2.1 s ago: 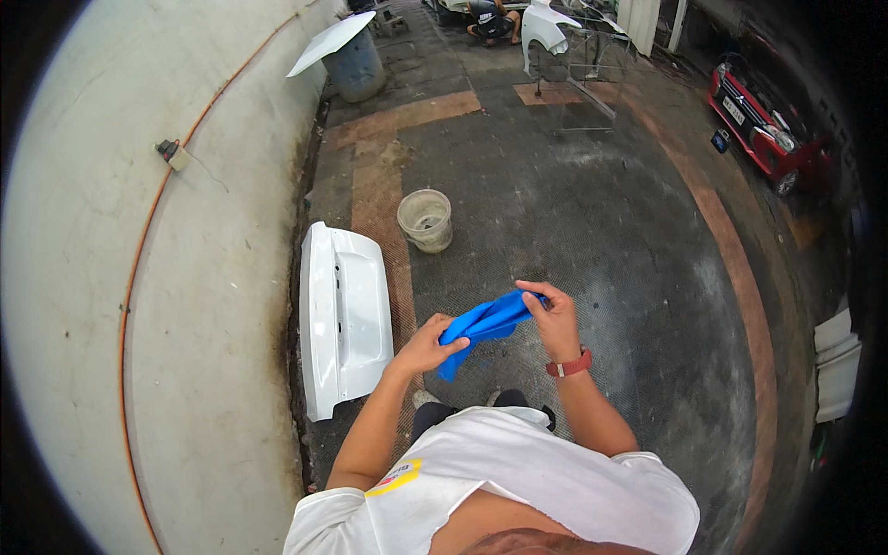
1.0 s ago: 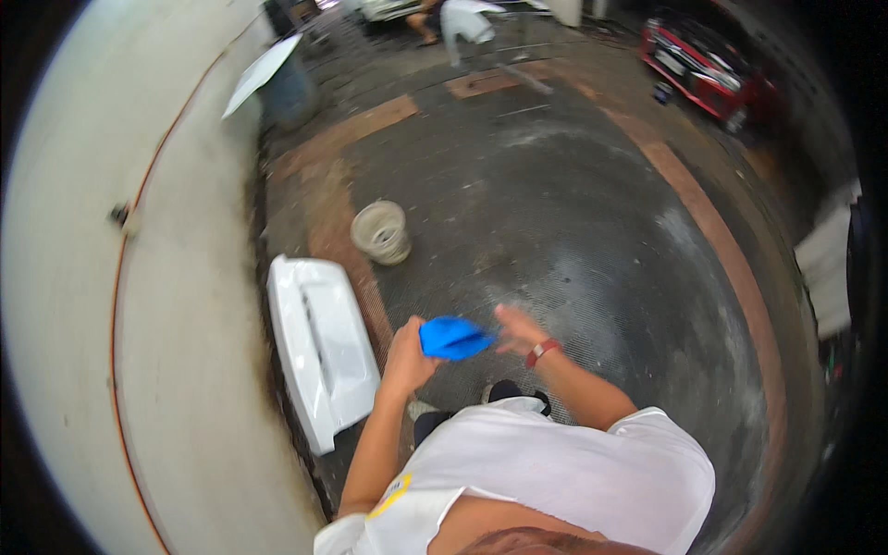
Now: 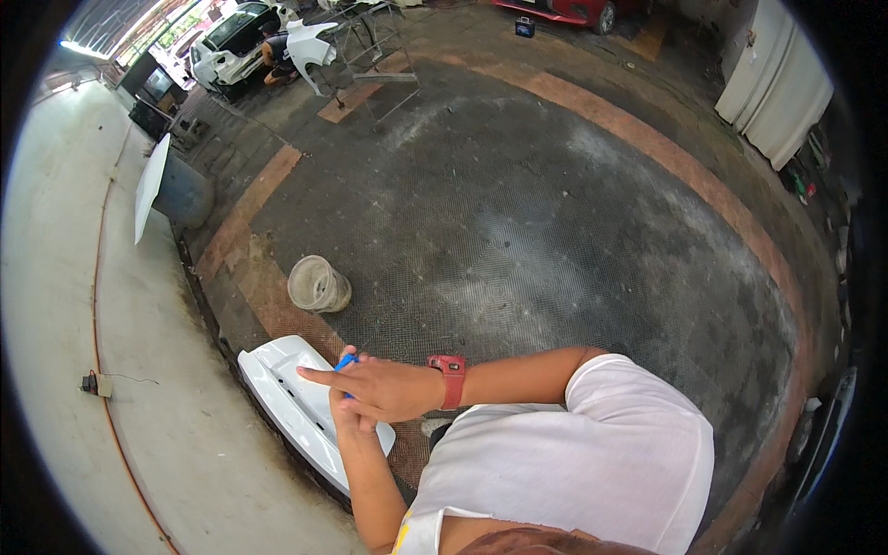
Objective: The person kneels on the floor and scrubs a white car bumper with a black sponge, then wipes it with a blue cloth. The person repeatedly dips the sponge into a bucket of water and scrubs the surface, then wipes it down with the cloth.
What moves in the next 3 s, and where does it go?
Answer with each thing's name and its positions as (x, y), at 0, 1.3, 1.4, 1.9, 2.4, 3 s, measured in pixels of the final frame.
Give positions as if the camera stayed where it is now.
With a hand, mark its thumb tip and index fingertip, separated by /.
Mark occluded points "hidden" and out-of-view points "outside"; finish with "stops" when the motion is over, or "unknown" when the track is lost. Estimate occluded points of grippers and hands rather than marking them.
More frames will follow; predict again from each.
blue cloth: (347, 366) (333, 430) (351, 392) (367, 325) (348, 288) (390, 330)
left hand: (343, 368)/(350, 352) (324, 388)/(300, 361) (341, 366)/(343, 342) (353, 327)/(353, 320) (347, 305)/(345, 301) (395, 349)/(383, 350)
right hand: (347, 404)/(321, 367) (321, 450)/(295, 471) (346, 420)/(321, 430) (366, 336)/(365, 329) (358, 291)/(346, 284) (474, 284)/(483, 247)

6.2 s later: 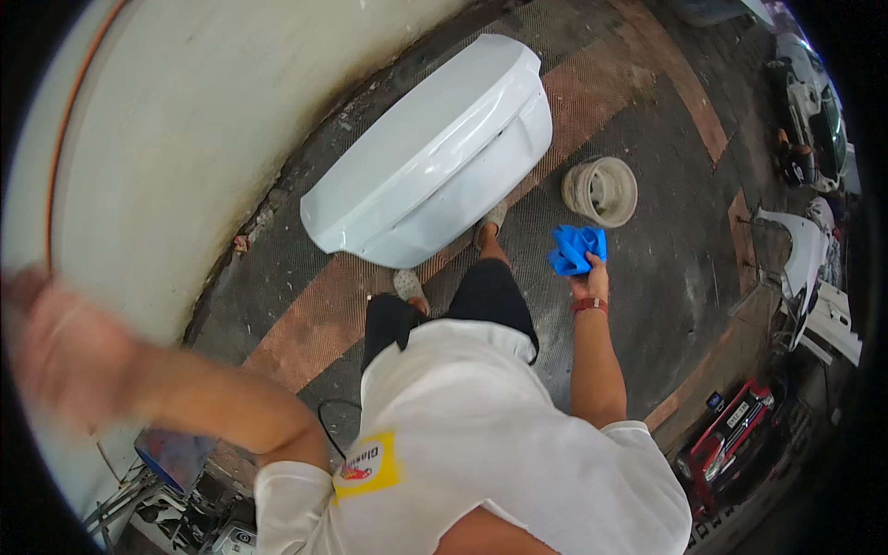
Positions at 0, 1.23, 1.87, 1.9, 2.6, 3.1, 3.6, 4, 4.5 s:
blue cloth: (576, 250) (523, 66) (334, 227) (328, 234) (411, 198) (534, 95) (444, 182) (537, 96) (540, 111)
right hand: (586, 252)/(591, 242) (517, 68)/(527, 61) (344, 254)/(336, 248) (340, 258)/(334, 254) (426, 212)/(409, 209) (535, 105)/(526, 95) (446, 196)/(436, 179) (540, 108)/(532, 92) (529, 116)/(537, 107)

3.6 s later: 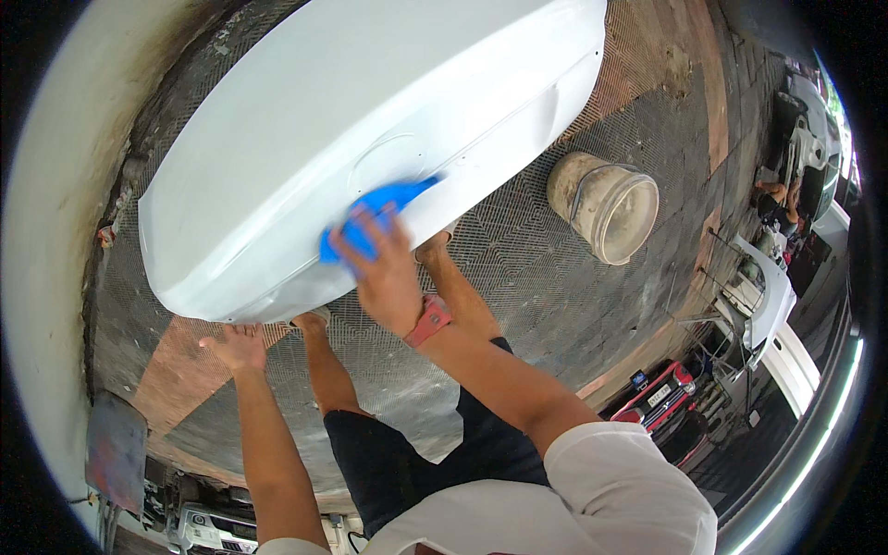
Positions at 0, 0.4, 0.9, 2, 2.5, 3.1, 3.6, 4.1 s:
blue cloth: (372, 216) (593, 57) (587, 83) (525, 143) (567, 138) (387, 280) (344, 302) (305, 317)
left hand: (195, 343)/(229, 318) (194, 342)/(226, 318) (195, 337)/(228, 316) (194, 331)/(227, 316) (190, 333)/(220, 321) (203, 333)/(234, 306) (208, 328)/(247, 301) (209, 324)/(251, 299)
right hand: (374, 245)/(354, 212) (587, 77)/(587, 47) (564, 85)/(580, 71) (527, 142)/(543, 146) (575, 131)/(569, 130) (401, 263)/(390, 259) (354, 284)/(349, 285) (305, 309)/(309, 300)

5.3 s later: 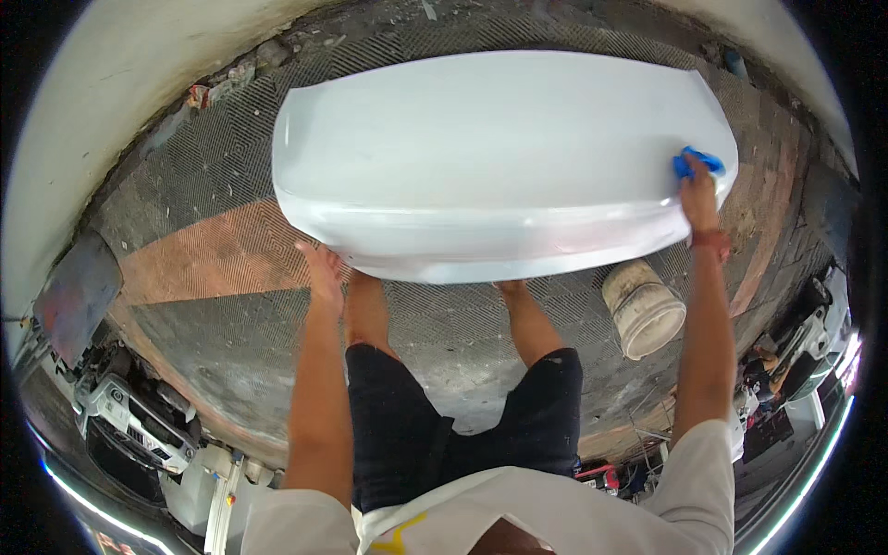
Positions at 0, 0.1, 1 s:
blue cloth: (697, 164) (675, 156) (448, 55)
right hand: (693, 174)/(694, 151) (667, 177)/(664, 149) (466, 72)/(443, 58)

